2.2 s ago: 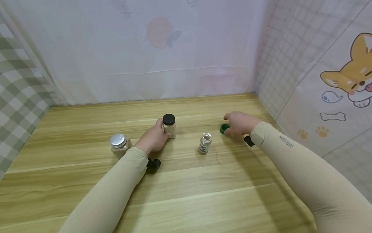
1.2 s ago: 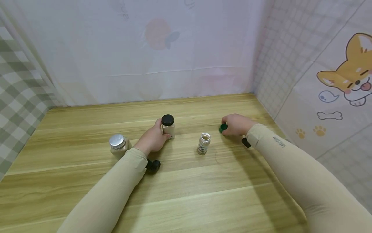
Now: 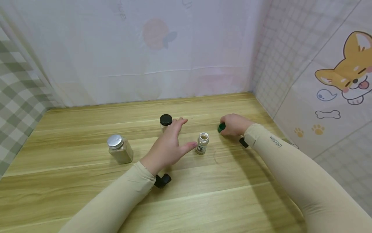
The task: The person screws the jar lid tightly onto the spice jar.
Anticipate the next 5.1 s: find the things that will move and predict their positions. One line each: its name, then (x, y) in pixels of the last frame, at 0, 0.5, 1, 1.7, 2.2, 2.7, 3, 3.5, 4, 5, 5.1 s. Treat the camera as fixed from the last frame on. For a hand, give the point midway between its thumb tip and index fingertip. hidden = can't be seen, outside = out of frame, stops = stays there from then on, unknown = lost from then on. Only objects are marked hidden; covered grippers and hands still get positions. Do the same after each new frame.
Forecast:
left hand: (196, 132) (203, 138) (204, 140) (206, 142) (208, 147) stops

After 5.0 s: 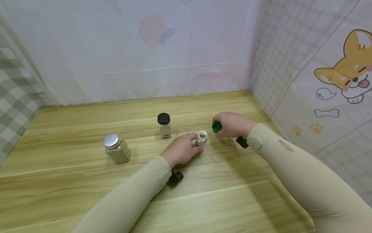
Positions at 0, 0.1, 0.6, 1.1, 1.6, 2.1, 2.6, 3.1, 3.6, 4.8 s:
green jar lid: (217, 127) (217, 127) (215, 130) (213, 132) (212, 134) (211, 134) (211, 133) (210, 132) (209, 133) (206, 133)
right hand: (221, 131) (221, 131) (219, 133) (218, 136) (216, 139) (215, 139) (215, 137) (214, 137) (212, 139) (210, 139)

